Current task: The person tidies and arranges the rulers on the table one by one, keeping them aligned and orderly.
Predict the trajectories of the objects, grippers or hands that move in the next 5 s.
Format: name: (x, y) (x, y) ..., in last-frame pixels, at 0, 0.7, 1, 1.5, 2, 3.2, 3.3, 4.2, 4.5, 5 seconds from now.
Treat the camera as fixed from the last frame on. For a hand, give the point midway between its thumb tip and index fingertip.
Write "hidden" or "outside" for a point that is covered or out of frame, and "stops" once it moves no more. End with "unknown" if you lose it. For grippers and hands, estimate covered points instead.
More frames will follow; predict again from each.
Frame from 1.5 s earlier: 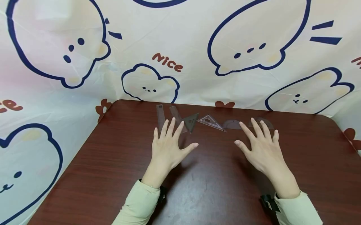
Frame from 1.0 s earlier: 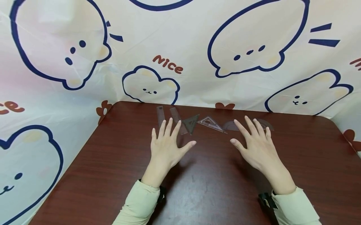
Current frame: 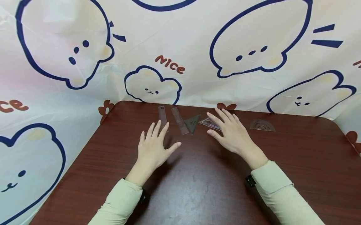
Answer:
clear straight ruler with dark square label: (163, 119) (163, 119) (163, 119) (163, 119) (163, 119) (164, 118) (164, 118) (162, 125) stops
left hand: (170, 132) (158, 132) (158, 131) (157, 129) (157, 128) (159, 127) (159, 127) (158, 134) stops
right hand: (204, 122) (188, 121) (182, 120) (178, 117) (173, 117) (162, 110) (161, 109) (158, 113) stops

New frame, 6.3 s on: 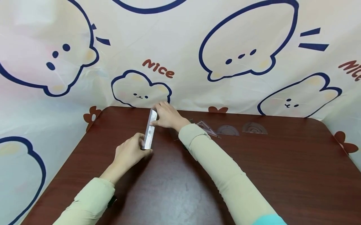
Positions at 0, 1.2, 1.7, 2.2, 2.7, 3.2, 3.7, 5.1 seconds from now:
clear straight ruler with dark square label: (149, 129) (138, 146) (130, 155) (124, 161) (118, 167) (111, 171) (110, 173) (110, 175)
left hand: (145, 144) (129, 160) (123, 170) (114, 177) (109, 183) (103, 186) (101, 189) (104, 186)
right hand: (147, 116) (135, 130) (129, 139) (121, 146) (117, 153) (116, 154) stops

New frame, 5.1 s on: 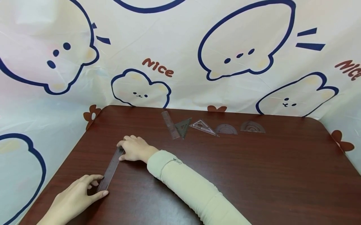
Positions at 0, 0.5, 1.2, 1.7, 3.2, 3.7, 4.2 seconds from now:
clear straight ruler with dark square label: (111, 169) (112, 161) stops
left hand: (103, 183) (112, 175) (126, 170) (136, 162) (159, 140) (163, 136) (166, 133)
right hand: (114, 153) (119, 149) (133, 139) (145, 133) (161, 116) stops

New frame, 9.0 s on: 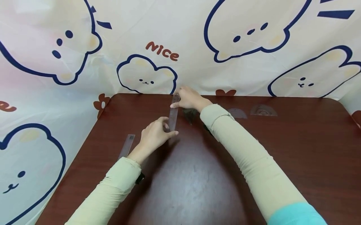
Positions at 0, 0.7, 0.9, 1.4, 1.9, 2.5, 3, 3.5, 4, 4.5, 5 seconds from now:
clear straight ruler with printed markings: (174, 113) (171, 117) (169, 121) (164, 130) (157, 140) (148, 148) (139, 154) (134, 158) (134, 158) (135, 157) (131, 165)
left hand: (170, 126) (166, 130) (165, 134) (159, 144) (153, 154) (145, 165) (137, 172) (132, 174) (130, 173) (132, 171) (137, 165)
right hand: (168, 101) (166, 105) (164, 108) (160, 116) (154, 124) (148, 134) (140, 140) (134, 142) (135, 144) (135, 142) (138, 139)

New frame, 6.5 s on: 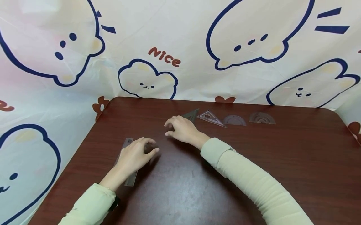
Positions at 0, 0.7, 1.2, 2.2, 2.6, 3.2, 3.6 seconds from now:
left hand: (153, 147) (167, 138) (172, 133) (182, 122) stops
right hand: (161, 130) (176, 123) (183, 119) (192, 114) (195, 112) (192, 111) (191, 112)

